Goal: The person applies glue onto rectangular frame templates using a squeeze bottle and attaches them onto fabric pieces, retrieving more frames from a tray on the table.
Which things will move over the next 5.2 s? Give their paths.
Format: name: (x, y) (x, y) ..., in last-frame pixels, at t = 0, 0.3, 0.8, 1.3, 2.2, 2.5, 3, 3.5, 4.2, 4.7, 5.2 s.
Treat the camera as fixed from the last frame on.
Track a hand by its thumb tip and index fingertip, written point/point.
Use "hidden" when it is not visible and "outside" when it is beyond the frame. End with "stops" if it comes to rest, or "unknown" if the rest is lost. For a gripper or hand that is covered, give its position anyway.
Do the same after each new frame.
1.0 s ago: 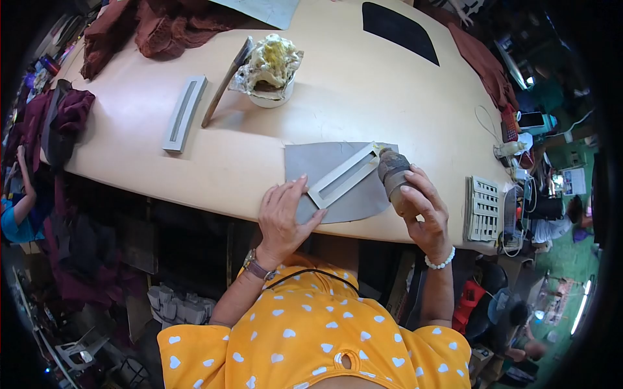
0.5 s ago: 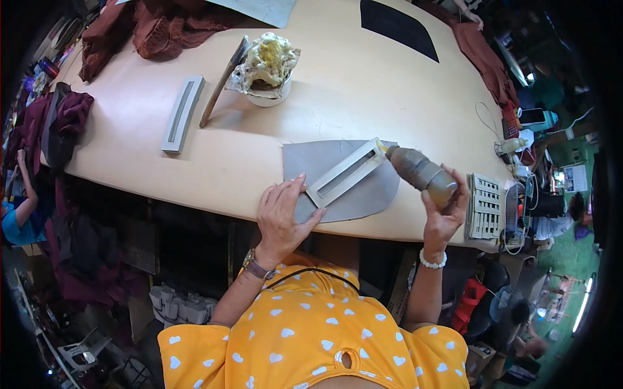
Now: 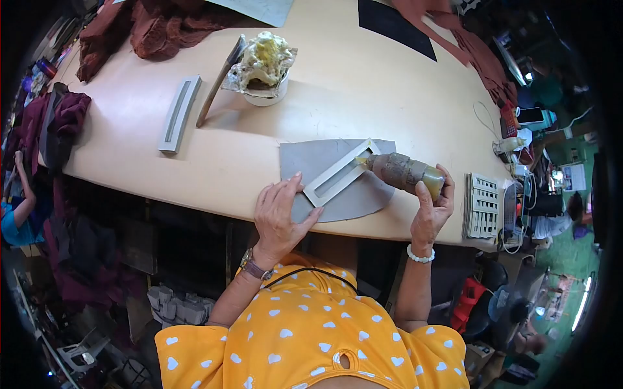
glue squeeze bottle wrapped in brown tape: (404, 173) (418, 163) (414, 162) (379, 187) (422, 177) (418, 179) (371, 214) (422, 165) (417, 166) stops
pale rectangular slotted frame: (342, 172) (342, 172) (342, 172) (342, 172) (342, 172) (342, 172) (342, 172) (342, 172) (345, 169) (451, 186) (484, 232)
left hand: (314, 207)/(299, 172) (314, 207)/(298, 173) (314, 206)/(299, 172) (314, 208)/(298, 174) (314, 206)/(297, 169) (313, 206)/(298, 170) (300, 199)/(292, 169) (307, 201)/(294, 169) (309, 204)/(298, 171) (307, 201)/(298, 173) (302, 199)/(295, 172)
right hand: (418, 183)/(438, 167) (431, 171)/(445, 161) (428, 170)/(440, 159) (393, 195)/(411, 176) (438, 185)/(445, 178) (431, 188)/(439, 178) (386, 224)/(404, 203) (429, 186)/(434, 183) (384, 159)/(384, 152) (485, 180)/(479, 175) (507, 233)/(506, 231)

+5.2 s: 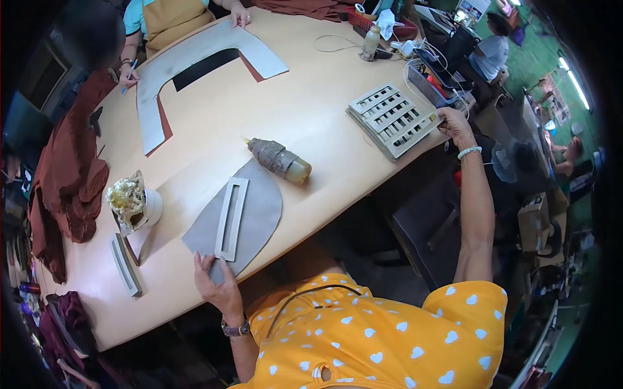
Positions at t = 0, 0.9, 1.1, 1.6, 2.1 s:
right hand: (438, 112)/(436, 112) (282, 172)/(297, 140) (278, 168)/(294, 139) (285, 157)/(296, 141) (273, 159)/(289, 141)

